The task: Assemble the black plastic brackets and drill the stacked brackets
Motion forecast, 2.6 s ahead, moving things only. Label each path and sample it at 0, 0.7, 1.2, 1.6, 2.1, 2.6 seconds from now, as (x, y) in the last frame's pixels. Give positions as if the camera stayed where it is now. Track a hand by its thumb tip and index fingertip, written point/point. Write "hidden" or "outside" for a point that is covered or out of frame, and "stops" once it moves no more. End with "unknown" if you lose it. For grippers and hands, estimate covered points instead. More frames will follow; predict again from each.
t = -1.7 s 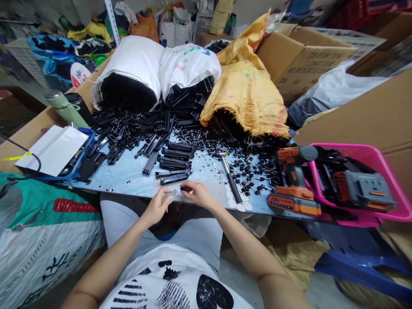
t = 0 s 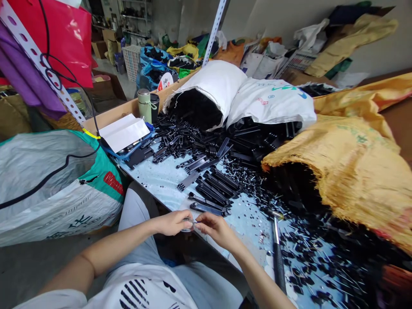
small translucent ring: (191, 223) (193, 225) (196, 221) (199, 217) (195, 213) (122, 146)
left hand: (192, 224)/(192, 225) (195, 226)/(195, 227) (196, 221)/(196, 222) (198, 220)/(198, 220) (193, 220)/(196, 214) (127, 147)/(123, 146)
right hand: (196, 224)/(197, 226) (201, 226)/(204, 232) (203, 221)/(200, 224) (203, 222)/(203, 223) (197, 208)/(201, 223) (206, 208)/(208, 218)

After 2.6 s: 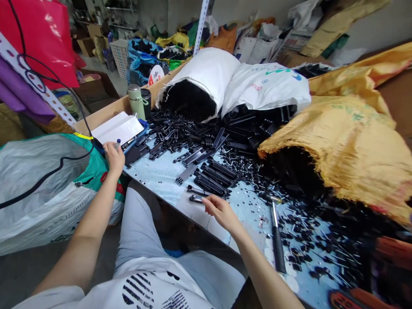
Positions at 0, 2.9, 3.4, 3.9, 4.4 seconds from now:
black plastic hinged bracket: (201, 199) (214, 205) (221, 207) (210, 194) (214, 209)
right hand: (203, 199)/(206, 208) (218, 204)/(215, 190) (219, 215)/(218, 196) (218, 200)/(216, 187) (288, 157)/(292, 158)

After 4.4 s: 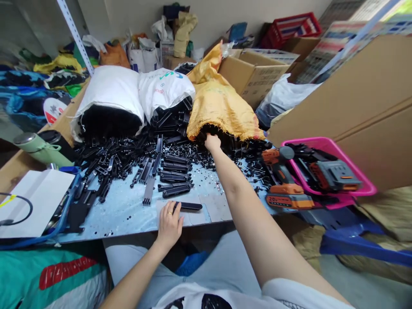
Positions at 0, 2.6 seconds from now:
left hand: (181, 215)/(182, 203) (189, 212)/(191, 205)
right hand: (205, 136)/(207, 135) (203, 210)/(193, 206)

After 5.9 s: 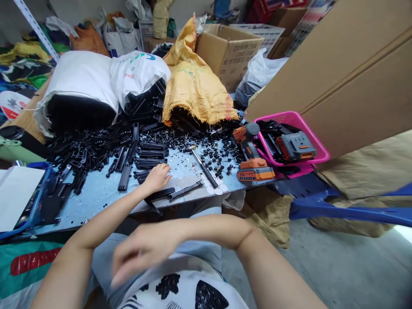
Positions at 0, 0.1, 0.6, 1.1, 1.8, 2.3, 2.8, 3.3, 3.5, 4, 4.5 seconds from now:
black plastic hinged bracket: (158, 197) (158, 197) (158, 197) (156, 196) (157, 196) (158, 196) (167, 193) (168, 196) (168, 196) (181, 239) (164, 200)
long black plastic strip: (186, 190) (186, 190) (186, 190) (186, 190) (186, 190) (186, 190) (169, 191) (169, 193) (171, 193) (174, 228) hidden
left hand: (170, 174)/(170, 170) (174, 162)/(176, 158) (178, 155)/(179, 153) (140, 197)/(140, 192) (144, 202)/(147, 195) (147, 203)/(150, 196) (173, 199)/(168, 189) (173, 200)/(169, 191) (176, 203)/(170, 192) (160, 221)/(162, 223) (168, 213)/(164, 190)

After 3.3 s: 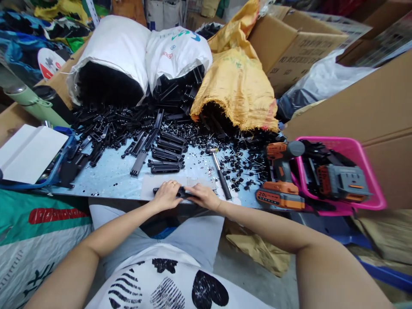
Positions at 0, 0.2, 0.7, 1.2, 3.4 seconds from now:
orange and gray cordless drill: (281, 174) (281, 174) (281, 174) (281, 174) (182, 122)
black plastic hinged bracket: (178, 191) (178, 191) (186, 242) (175, 196) hidden
long black plastic strip: (187, 195) (188, 194) (200, 246) hidden hidden
left hand: (183, 198)/(181, 187) (185, 202)/(181, 189) (173, 223)/(171, 222) (178, 212)/(178, 187) (192, 161)/(184, 148)
right hand: (190, 196)/(185, 185) (192, 198)/(186, 190) (204, 232)/(198, 226) (168, 162)/(166, 151) (169, 131)/(176, 129)

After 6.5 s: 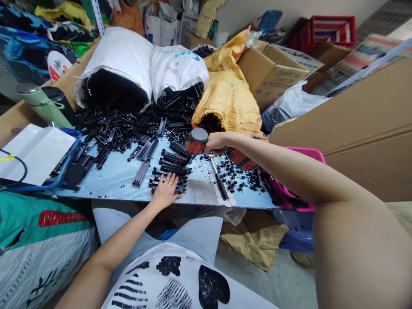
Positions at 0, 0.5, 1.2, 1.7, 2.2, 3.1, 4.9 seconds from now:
orange and gray cordless drill: (216, 147) (220, 155) (215, 173) (216, 182) (225, 194) (269, 179) (286, 222)
stack of black plastic brackets: (172, 167) (172, 167) (172, 167) (172, 167) (172, 167) (172, 167) (129, 180)
left hand: (181, 195)/(179, 177) (180, 194)/(178, 178) (179, 194)/(177, 178) (179, 195)/(177, 179) (180, 194)/(178, 178) (184, 192)/(184, 189) (122, 195)/(134, 191)
right hand: (208, 154)/(211, 153) (207, 163)/(211, 161) (207, 178)/(206, 178) (207, 189)/(207, 187) (214, 199)/(209, 193) (255, 169)/(265, 170) (127, 194)/(124, 175)

